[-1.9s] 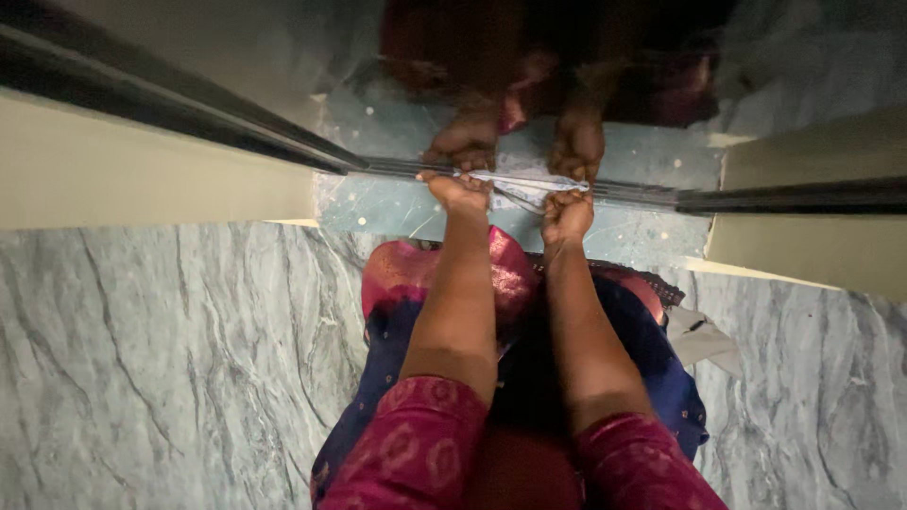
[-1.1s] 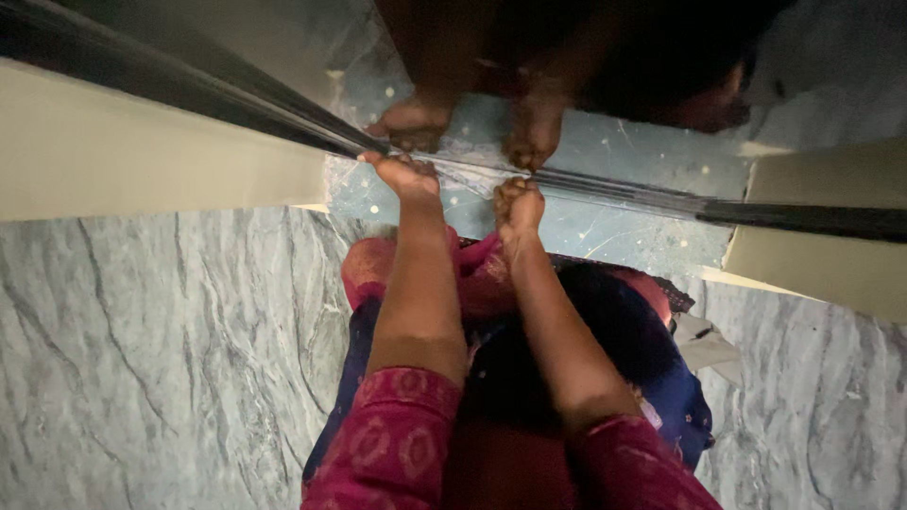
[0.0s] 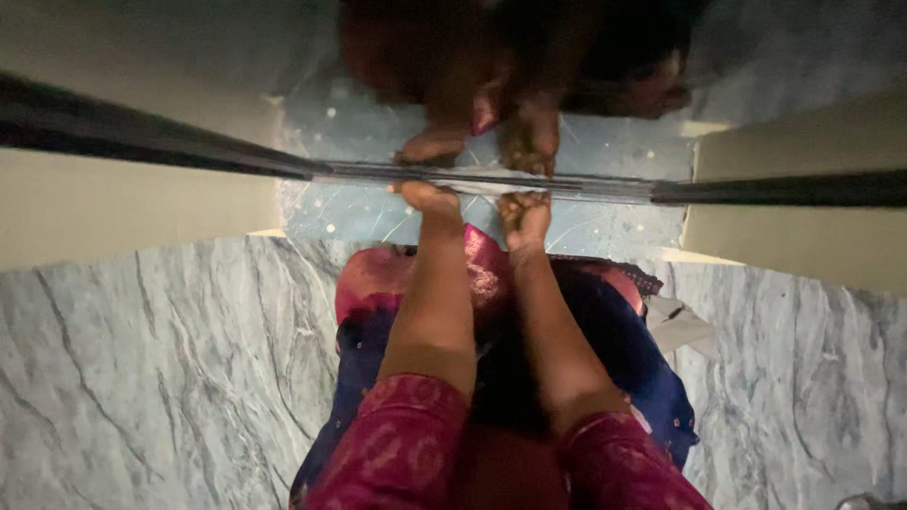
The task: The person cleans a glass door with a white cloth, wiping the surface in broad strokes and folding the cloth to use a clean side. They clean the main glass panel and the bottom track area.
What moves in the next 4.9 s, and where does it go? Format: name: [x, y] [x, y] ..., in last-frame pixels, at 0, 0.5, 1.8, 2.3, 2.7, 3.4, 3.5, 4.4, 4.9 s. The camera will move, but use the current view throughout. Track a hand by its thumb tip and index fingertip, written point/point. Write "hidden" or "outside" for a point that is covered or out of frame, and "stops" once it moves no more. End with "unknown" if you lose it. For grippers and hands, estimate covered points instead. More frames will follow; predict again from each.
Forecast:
white cleaning cloth: [482, 187] [508, 192] [535, 165] [544, 141] [536, 149] [548, 118] [575, 128] [591, 99] [553, 115]
left hand: [395, 174]/[416, 156] [417, 184]/[434, 168] [435, 152]/[464, 142] [469, 122]/[469, 117] [467, 130]/[459, 129] [476, 91]/[455, 95] [504, 82]/[471, 83] [520, 102]/[495, 65] [496, 130]/[462, 93]
right hand: [548, 182]/[533, 187] [565, 186]/[578, 180] [613, 155]/[612, 151] [617, 152]/[632, 123] [591, 152]/[609, 134] [625, 129]/[638, 111] [659, 125]/[679, 101] [596, 133]/[720, 80] [572, 152]/[626, 110]

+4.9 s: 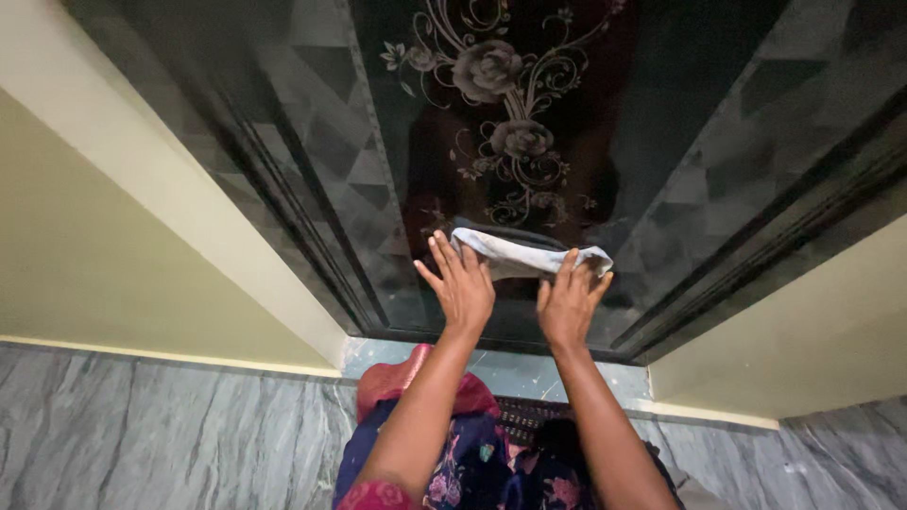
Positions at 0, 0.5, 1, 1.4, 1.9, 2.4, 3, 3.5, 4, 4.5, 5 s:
white cleaning cloth: [524, 255] [513, 264] [508, 291] [499, 295] [524, 275] [545, 223] [538, 246] [524, 253] [491, 239] [470, 259] [437, 243]
left hand: [484, 265]/[460, 240] [455, 238]/[446, 222] [519, 254]/[517, 243] [514, 254]/[509, 246] [458, 240]/[454, 213] [474, 225]/[451, 199] [513, 254]/[474, 222] [516, 252]/[465, 245] [468, 231]/[414, 204] [449, 262]/[408, 237] [416, 243]/[358, 229]
right hand: [544, 283]/[576, 252] [573, 277]/[586, 254] [522, 290]/[541, 258] [527, 306]/[526, 291] [604, 277]/[594, 249] [590, 260]/[646, 214] [541, 277]/[580, 227] [529, 285]/[553, 241] [513, 282]/[532, 234] [491, 302]/[490, 257] [463, 297]/[473, 246]

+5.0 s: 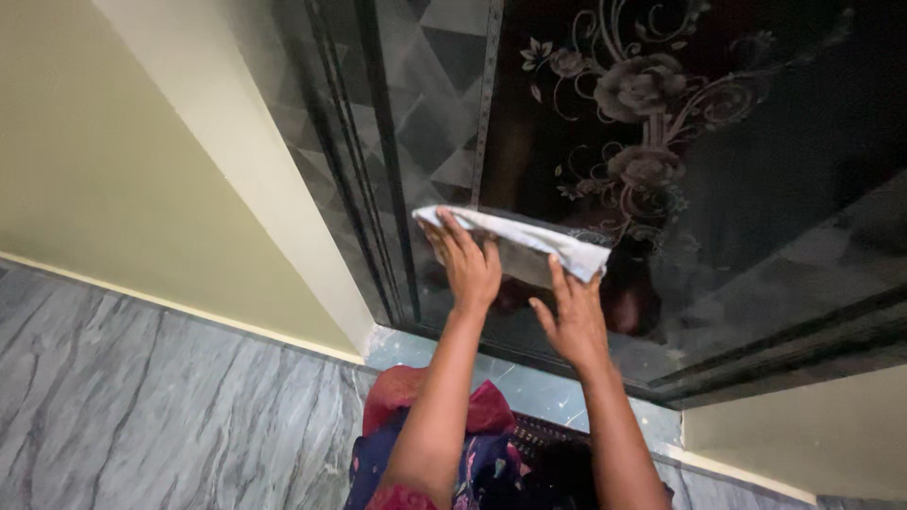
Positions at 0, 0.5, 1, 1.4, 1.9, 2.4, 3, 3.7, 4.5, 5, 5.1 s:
white cleaning cloth: [517, 244] [515, 245] [528, 266] [598, 273] [656, 296] [642, 313] [756, 300] [715, 317] [661, 307] [618, 318] [601, 324]
left hand: [492, 238]/[439, 213] [486, 233]/[433, 201] [496, 257]/[452, 233] [569, 261]/[533, 224] [623, 317]/[603, 264] [612, 331]/[603, 293] [716, 344]/[706, 285] [674, 357]/[682, 301] [632, 330]/[608, 280] [591, 365]/[575, 298] [590, 375]/[561, 307]
right hand: [532, 304]/[557, 255] [540, 289]/[563, 244] [546, 301]/[580, 259] [611, 300]/[672, 272] [653, 317]/[747, 303] [623, 319]/[704, 318] [729, 311]/[876, 311] [683, 318]/[748, 312] [636, 313]/[731, 319] [584, 329]/[656, 331] [572, 340]/[645, 335]

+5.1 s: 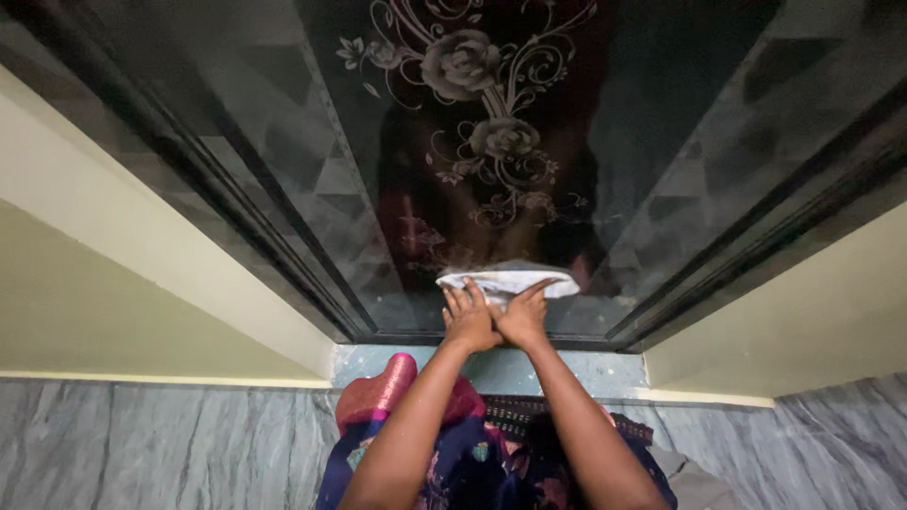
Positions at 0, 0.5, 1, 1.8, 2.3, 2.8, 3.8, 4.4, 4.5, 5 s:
white cleaning cloth: [507, 283] [514, 277] [553, 260] [546, 272] [483, 255] [421, 263] [341, 263] [352, 277] [359, 278] [391, 270]
left hand: [505, 335]/[464, 279] [508, 315]/[477, 270] [548, 303]/[514, 258] [551, 319]/[527, 269] [504, 277]/[456, 251] [426, 268]/[368, 257] [360, 267]/[297, 253] [336, 277]/[267, 272] [340, 281]/[277, 280] [390, 279]/[329, 271]
right hand: [488, 306]/[552, 281] [499, 292]/[564, 273] [536, 273]/[612, 252] [531, 275]/[526, 272] [487, 259]/[483, 255] [421, 267]/[458, 254] [386, 281]/[392, 267] [391, 322]/[394, 263] [394, 321]/[395, 266] [407, 310]/[423, 259]

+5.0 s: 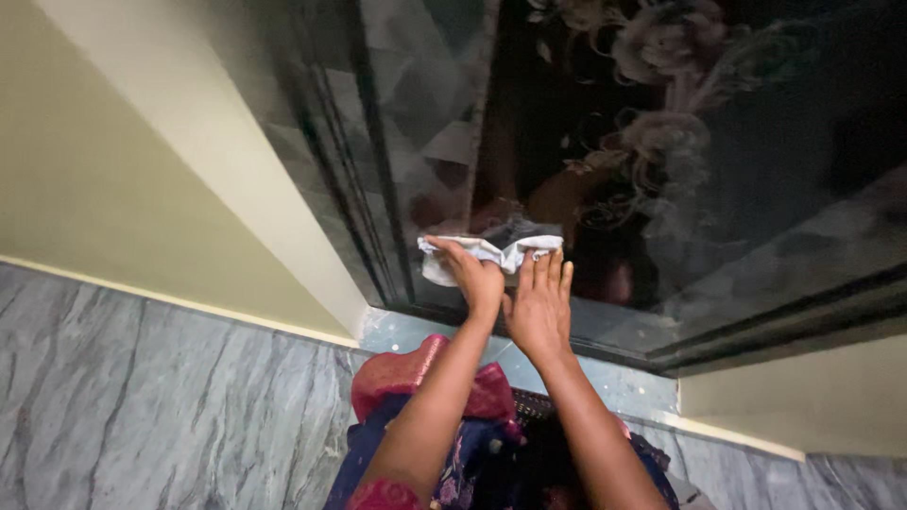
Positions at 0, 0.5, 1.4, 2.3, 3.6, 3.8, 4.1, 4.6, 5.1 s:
white cleaning cloth: [493, 254] [585, 255] [585, 261] [626, 231] [652, 177] [638, 186] [604, 223] [647, 195] [701, 146]
left hand: [483, 261]/[428, 238] [569, 262]/[535, 222] [564, 269]/[539, 236] [546, 227]/[535, 219] [618, 163]/[594, 121] [608, 176]/[587, 138] [581, 213]/[562, 176] [628, 192]/[595, 142] [681, 139]/[712, 74]
right hand: [502, 297]/[535, 252] [599, 284]/[656, 247] [582, 292]/[658, 267] [696, 266]/[737, 244] [674, 179]/[776, 161] [648, 184]/[738, 169] [613, 228]/[678, 211] [651, 212]/[736, 181] [704, 157]/[842, 111]

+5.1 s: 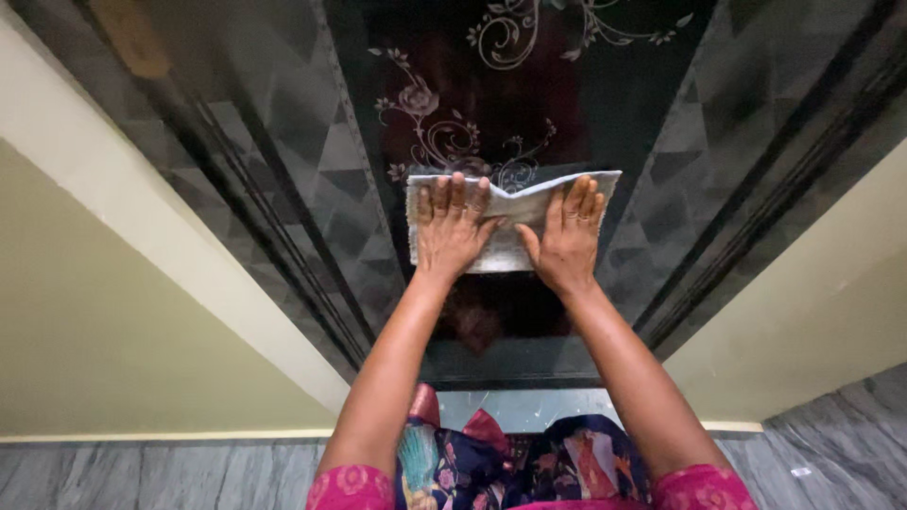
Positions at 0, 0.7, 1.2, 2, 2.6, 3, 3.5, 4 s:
white cleaning cloth: [507, 220] [501, 170] [496, 179] [468, 179] [443, 154] [432, 175] [385, 128] [337, 102]
left hand: [500, 219]/[483, 181] [483, 174]/[464, 133] [491, 196]/[453, 148] [460, 191]/[420, 138] [430, 161]/[397, 107] [421, 184]/[381, 138] [374, 138]/[331, 68] [329, 105]/[263, 33]
right hand: [518, 226]/[563, 182] [513, 182]/[545, 131] [512, 194]/[531, 138] [480, 197]/[507, 132] [452, 179]/[466, 122] [447, 191]/[454, 138] [404, 158]/[402, 94] [357, 128]/[360, 55]

